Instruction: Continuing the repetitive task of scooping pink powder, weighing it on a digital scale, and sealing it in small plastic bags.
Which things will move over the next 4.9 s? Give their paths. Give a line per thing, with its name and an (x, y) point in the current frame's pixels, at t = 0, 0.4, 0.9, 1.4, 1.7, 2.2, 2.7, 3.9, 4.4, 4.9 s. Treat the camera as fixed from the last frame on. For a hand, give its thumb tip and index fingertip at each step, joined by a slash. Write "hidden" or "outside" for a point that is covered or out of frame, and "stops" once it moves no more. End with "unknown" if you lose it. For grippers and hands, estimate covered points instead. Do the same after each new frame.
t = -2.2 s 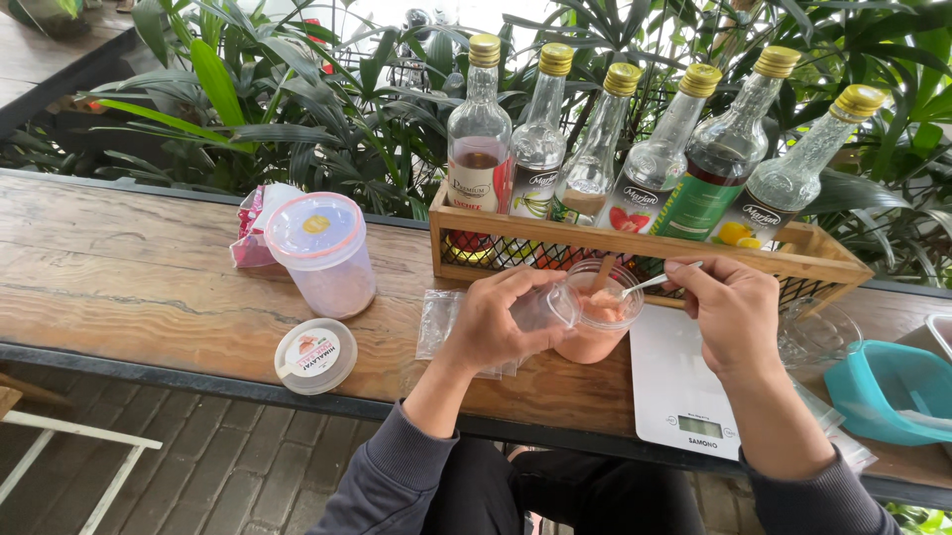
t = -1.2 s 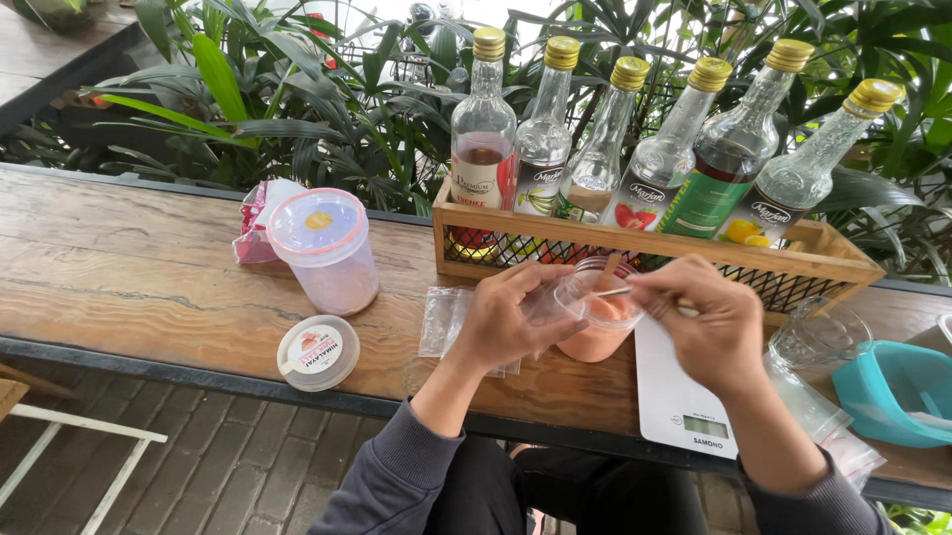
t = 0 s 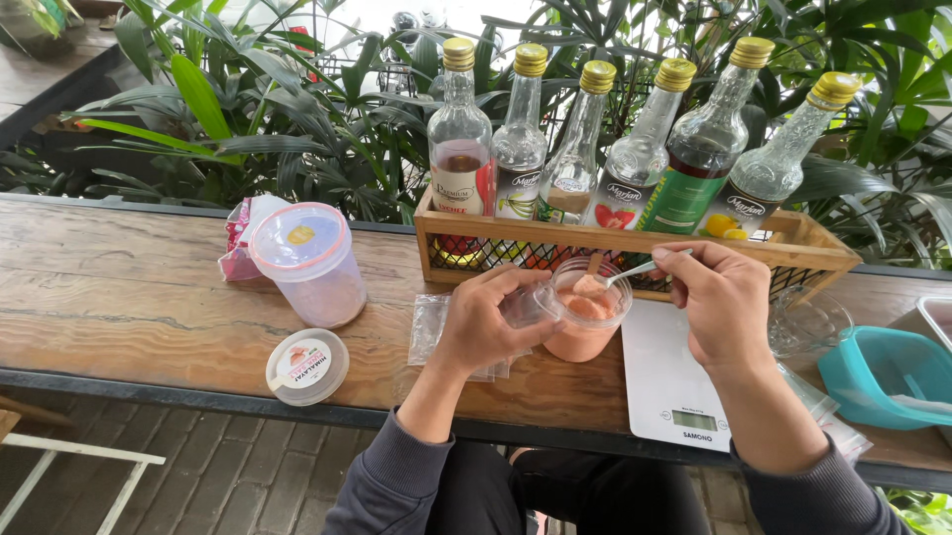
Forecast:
small metal spoon: (628, 273) (600, 275) (594, 289) (612, 285) (599, 296) (637, 278) (622, 266) (598, 292) (607, 291) (618, 290)
small clear zip bag: (527, 306) (537, 304) (535, 302) (537, 295) (536, 297) (535, 296) (546, 295) (554, 299) (557, 313) (621, 363)
left hand: (560, 324)/(549, 279) (568, 327)/(557, 273) (566, 322)/(556, 272) (564, 320)/(561, 267) (566, 319)/(559, 266) (564, 318)/(557, 266) (568, 320)/(560, 268) (577, 317)/(556, 266) (592, 317)/(566, 277) (664, 370)/(635, 334)
right hand: (659, 252)/(654, 250) (617, 256)/(617, 249) (610, 282)/(608, 275) (632, 269)/(640, 264) (608, 282)/(611, 275) (661, 262)/(663, 257) (645, 246)/(647, 238) (611, 272)/(610, 278) (570, 323)/(582, 281) (653, 350)/(653, 349)

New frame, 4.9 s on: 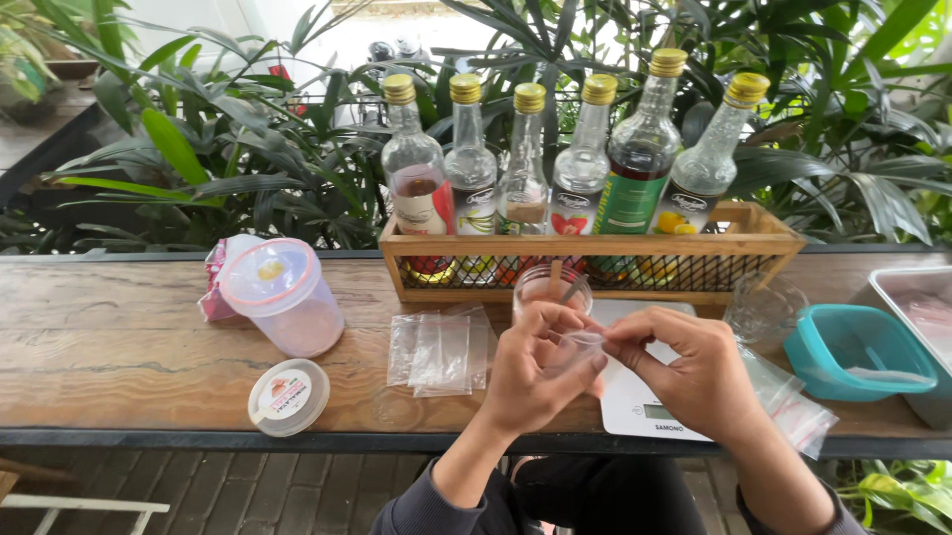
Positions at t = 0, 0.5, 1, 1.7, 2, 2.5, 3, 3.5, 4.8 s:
small clear zip bag: (577, 361) (656, 367) (674, 367) (674, 372) (675, 389) (661, 378) stops
left hand: (616, 364)/(587, 332) (656, 349)/(658, 343) (670, 352)/(654, 348) (658, 354)/(645, 353) (644, 360)/(643, 373) (632, 333)/(633, 345) (626, 335)/(632, 347) (626, 332)/(629, 338) (638, 351)/(638, 337)
right hand: (606, 346)/(605, 345) (669, 356)/(672, 339) (689, 355)/(689, 360) (700, 364)/(719, 368) (708, 374)/(716, 377) (678, 342)/(677, 335) (675, 343)/(671, 333) (675, 339)/(670, 312) (671, 342)/(665, 329)

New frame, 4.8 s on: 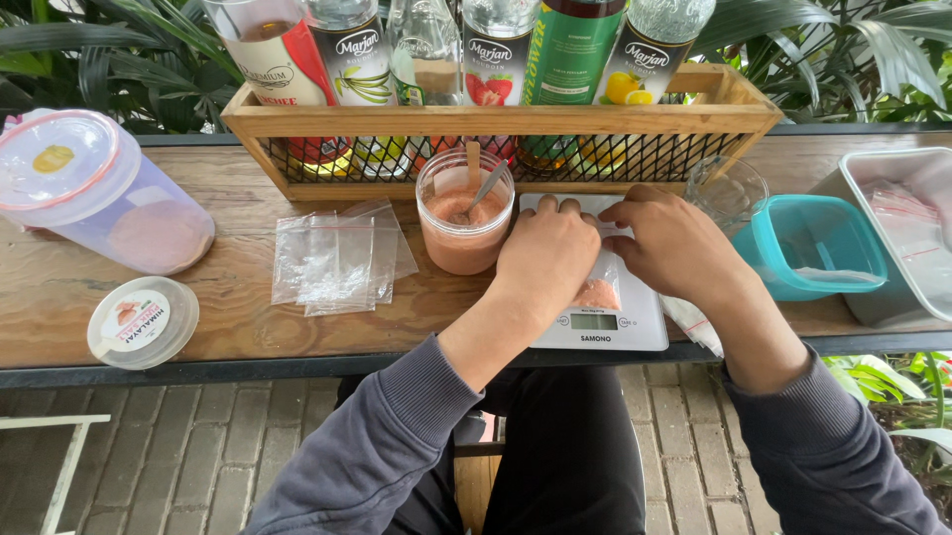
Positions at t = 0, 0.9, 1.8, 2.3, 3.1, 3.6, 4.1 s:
small clear zip bag: (598, 276) (609, 276) (904, 209) (899, 215) (852, 284) (882, 276) (880, 284)
left hand: (576, 252)/(577, 237) (581, 262)/(575, 247) (864, 220)/(861, 184) (847, 186)/(858, 193) (818, 281)/(793, 278) (841, 293)/(860, 243) (577, 270)/(578, 261)
right hand: (612, 241)/(608, 226) (647, 246)/(645, 242) (934, 200)/(936, 196) (922, 208)/(921, 204) (867, 289)/(871, 270) (878, 277)/(893, 245) (619, 268)/(620, 277)

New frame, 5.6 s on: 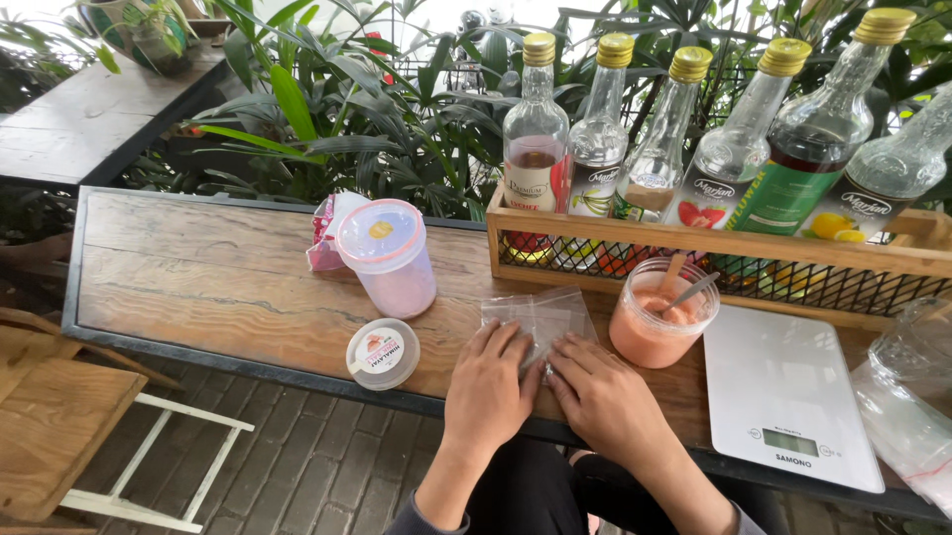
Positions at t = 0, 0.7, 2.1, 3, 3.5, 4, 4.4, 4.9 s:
small clear zip bag: (553, 324) (553, 334) (555, 354) (562, 357) (572, 351) (572, 355) (572, 355) (567, 339)
left hand: (542, 361)/(529, 340) (535, 345)/(526, 305) (539, 340)/(547, 327) (552, 344)/(549, 343) (570, 337)/(558, 323) (565, 335)/(571, 335) (578, 348)/(561, 341) (596, 358)/(592, 314)
right hand: (552, 379)/(549, 354) (554, 375)/(550, 356) (579, 353)/(580, 344) (585, 352)/(583, 338) (587, 356)/(593, 333) (592, 348)/(598, 339) (588, 364)/(597, 323) (603, 342)/(594, 339)

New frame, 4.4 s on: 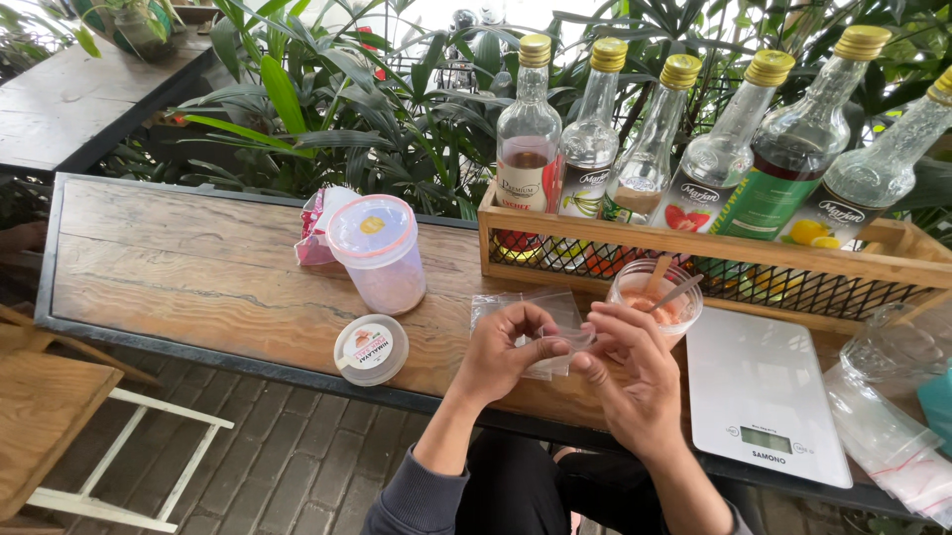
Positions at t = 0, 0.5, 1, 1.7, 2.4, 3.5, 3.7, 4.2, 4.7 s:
small metal spoon: (675, 293) (675, 293) (675, 293) (675, 293) (675, 293) (668, 293) (667, 292) (662, 298) (661, 309)
small clear zip bag: (562, 351) (558, 335) (570, 333) (571, 344) (571, 345) (583, 324) (583, 297) (590, 290) (590, 294)
left hand: (568, 344)/(552, 338) (586, 354)/(583, 311) (603, 347)/(581, 285) (592, 360)/(585, 312) (591, 367)/(593, 316) (610, 340)/(603, 292) (614, 320)/(608, 265) (619, 316)/(613, 262) (620, 319)/(610, 270)
right hand: (578, 360)/(588, 320) (593, 338)/(584, 336) (606, 328)/(600, 312) (577, 365)/(577, 335) (576, 367)/(608, 384) (603, 333)/(608, 317) (677, 288)/(685, 270) (674, 288)/(678, 272) (668, 291)/(671, 287)

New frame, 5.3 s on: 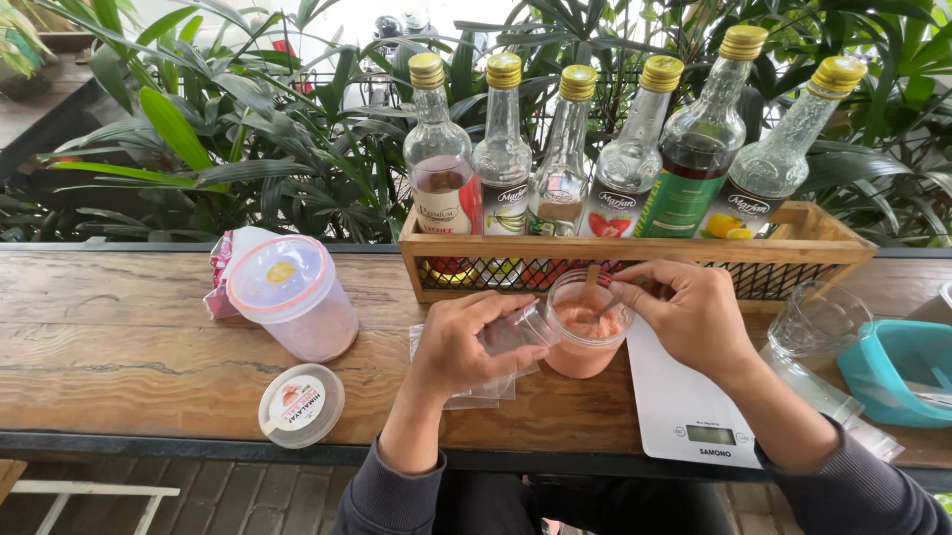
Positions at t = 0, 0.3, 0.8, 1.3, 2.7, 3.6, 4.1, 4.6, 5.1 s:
small metal spoon: (607, 308) (613, 295) (582, 283) (610, 308) (625, 278) (631, 275) (612, 303) (639, 285) (615, 281)
right hand: (616, 291)/(621, 282) (621, 279)/(627, 269) (589, 292)/(590, 284) (611, 292)/(618, 288) (646, 250)/(644, 249) (662, 253)/(665, 254) (623, 285)/(624, 284) (661, 260)/(661, 267) (633, 253)/(635, 252)

